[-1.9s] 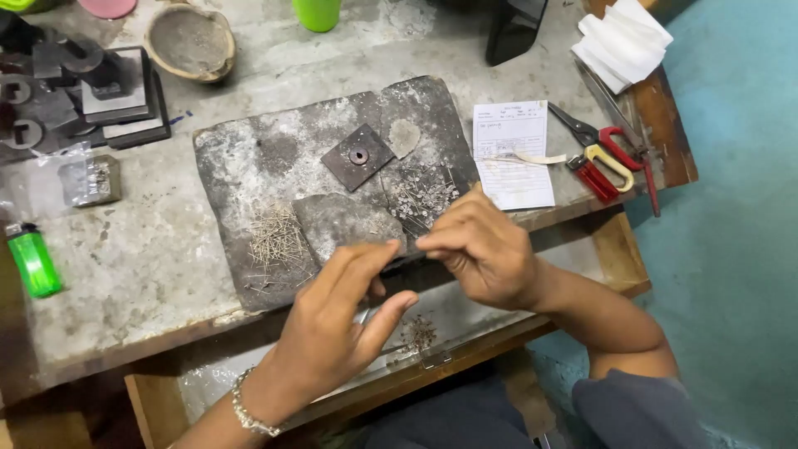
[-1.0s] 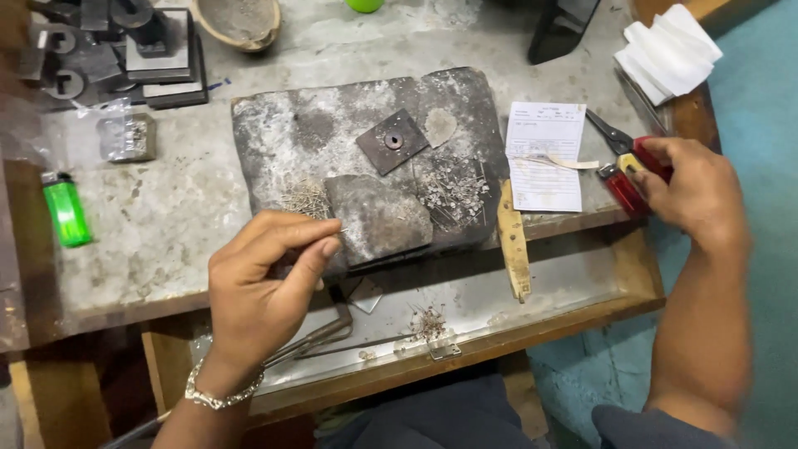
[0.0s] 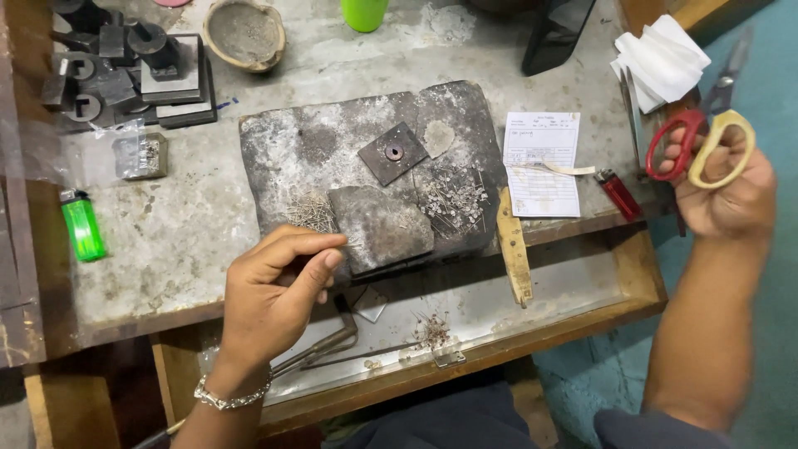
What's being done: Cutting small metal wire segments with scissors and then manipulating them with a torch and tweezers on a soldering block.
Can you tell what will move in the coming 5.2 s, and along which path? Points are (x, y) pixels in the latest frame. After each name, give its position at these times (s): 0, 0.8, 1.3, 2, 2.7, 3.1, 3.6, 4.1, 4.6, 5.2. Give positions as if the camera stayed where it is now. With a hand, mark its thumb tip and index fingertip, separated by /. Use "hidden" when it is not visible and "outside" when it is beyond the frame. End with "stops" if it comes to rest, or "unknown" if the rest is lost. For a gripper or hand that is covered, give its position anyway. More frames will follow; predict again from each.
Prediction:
scissors with red and yellow handles: (711, 118) (457, 242) (452, 247) (401, 296) (365, 288) (361, 285) stops
small bundle of thin metal wires: (345, 243) (390, 241) (407, 259) (333, 239) (341, 241) (338, 240) (337, 242) stops
left hand: (335, 256)/(343, 242) (381, 240)/(376, 246) (403, 266)/(407, 258) (339, 235)/(338, 244) (347, 241)/(343, 250) (345, 240)/(340, 251) (343, 243)/(335, 255) stops
right hand: (720, 142)/(703, 131) (416, 263)/(439, 198) (416, 259)/(436, 213) (437, 360)/(395, 277) (389, 332)/(361, 299) (384, 330)/(359, 299) (384, 328)/(362, 303) (375, 327)/(360, 303) (372, 326)/(362, 310) (367, 324)/(364, 314)

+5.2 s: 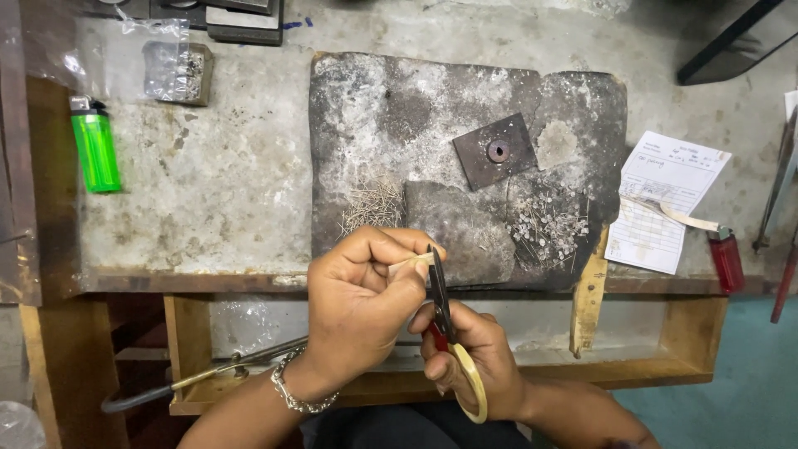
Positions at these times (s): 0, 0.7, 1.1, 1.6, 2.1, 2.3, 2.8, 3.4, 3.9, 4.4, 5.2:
small bundle of thin metal wires: (413, 262) (441, 263) (437, 262) (432, 260) (424, 256) (423, 259) (419, 259) (416, 256) (418, 254) (431, 273) (426, 267)
left hand: (418, 264)/(411, 278) (449, 264)/(441, 284) (443, 261)/(435, 281) (439, 263)/(429, 280) (431, 259)/(428, 270) (430, 262)/(428, 267) (430, 263)/(422, 274) (426, 258)/(418, 271) (426, 257)/(419, 274) (445, 270)/(431, 295) (437, 269)/(428, 288)
right hand: (431, 365)/(417, 333) (437, 339)/(415, 322) (433, 342)/(417, 334) (438, 337)/(413, 321) (438, 362)/(412, 334) (441, 370)/(410, 338) (443, 370)/(409, 338) (437, 363)/(412, 341) (435, 343)/(414, 331) (449, 338)/(415, 323) (445, 343)/(411, 326)

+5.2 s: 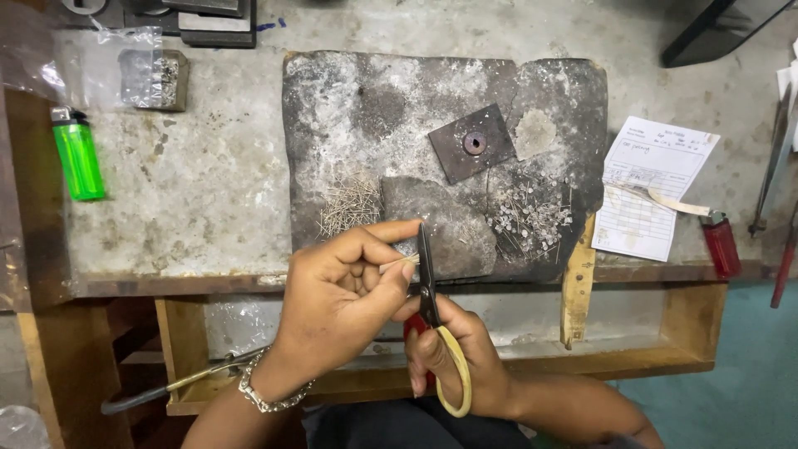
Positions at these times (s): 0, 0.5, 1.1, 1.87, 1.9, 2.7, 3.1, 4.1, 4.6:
scissors with red and yellow handles: (431, 321) (429, 331) (427, 337) (424, 334) (425, 334) (426, 321) (426, 318) (427, 332) (426, 330)
left hand: (411, 264)/(402, 283) (399, 257)/(394, 268) (401, 260)/(395, 267) (402, 258)/(391, 271) (402, 257)/(391, 273) (405, 255)/(399, 266) (404, 253)/(400, 266) (397, 253)/(393, 266) (395, 253)/(392, 266)
right hand: (423, 337)/(394, 321) (420, 357)/(391, 328) (417, 368)/(392, 335) (408, 360)/(395, 339) (408, 360)/(395, 339) (410, 339)/(395, 323) (412, 336)/(394, 320) (418, 360)/(391, 333) (416, 358)/(392, 331)

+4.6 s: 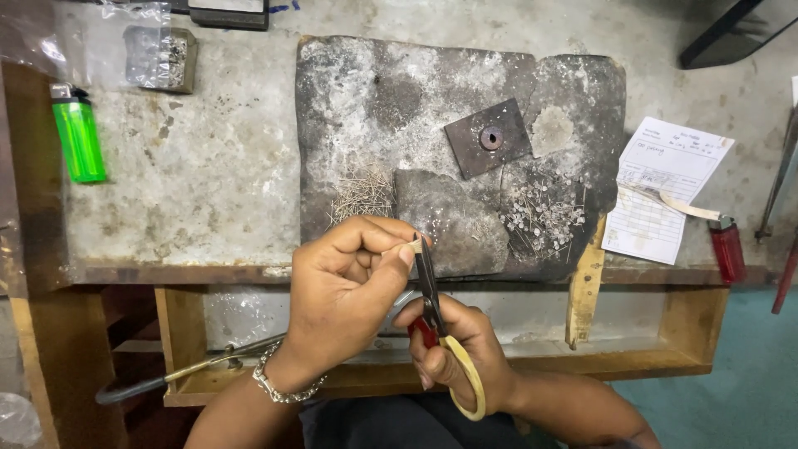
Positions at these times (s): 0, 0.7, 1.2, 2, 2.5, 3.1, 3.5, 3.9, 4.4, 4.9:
scissors with red and yellow handles: (436, 327) (433, 325) (436, 315) (441, 308) (436, 326) (434, 326) (434, 325) (434, 324) (437, 314) (435, 326)
right hand: (428, 355)/(400, 327) (419, 352)/(403, 331) (422, 336)/(402, 314) (429, 324)/(402, 310) (426, 351)/(397, 326) (421, 351)/(401, 330) (414, 349)/(402, 333) (415, 347)/(403, 334) (424, 328)/(401, 317) (431, 356)/(398, 328)

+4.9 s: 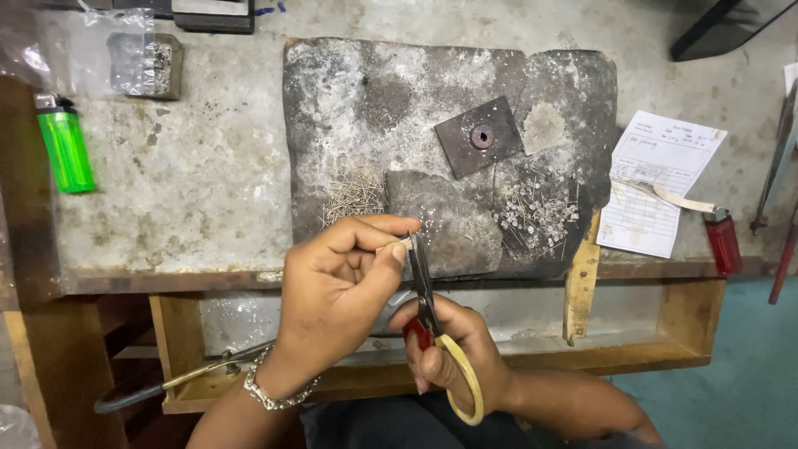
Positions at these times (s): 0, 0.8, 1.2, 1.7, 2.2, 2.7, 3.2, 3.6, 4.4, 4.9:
right hand: (426, 357)/(394, 329) (415, 362)/(393, 330) (408, 359)/(396, 332) (399, 353)/(399, 334) (403, 341)/(397, 325) (409, 333)/(397, 319) (412, 347)/(393, 328) (409, 352)/(390, 326) (400, 347)/(397, 333) (410, 333)/(394, 315)

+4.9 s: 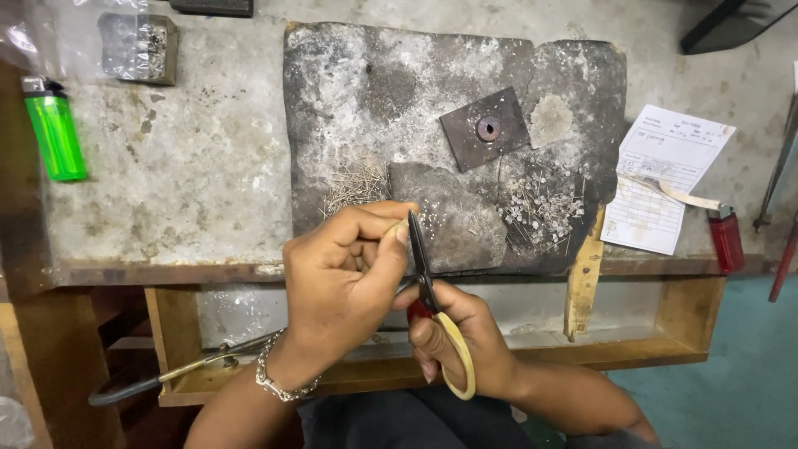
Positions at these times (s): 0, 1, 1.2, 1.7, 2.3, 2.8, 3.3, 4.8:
left hand: (400, 229)/(401, 246) (408, 238)/(408, 251) (403, 241)/(403, 257) (402, 242)/(400, 259) (404, 242)/(400, 259) (413, 239)/(409, 256) (412, 235)/(405, 263) (398, 234)/(402, 242)
right hand: (413, 328)/(397, 310) (424, 347)/(399, 320) (420, 355)/(401, 320) (412, 350)/(402, 319) (407, 345)/(402, 330) (409, 338)/(402, 327) (406, 336)/(396, 323) (401, 342)/(405, 315)

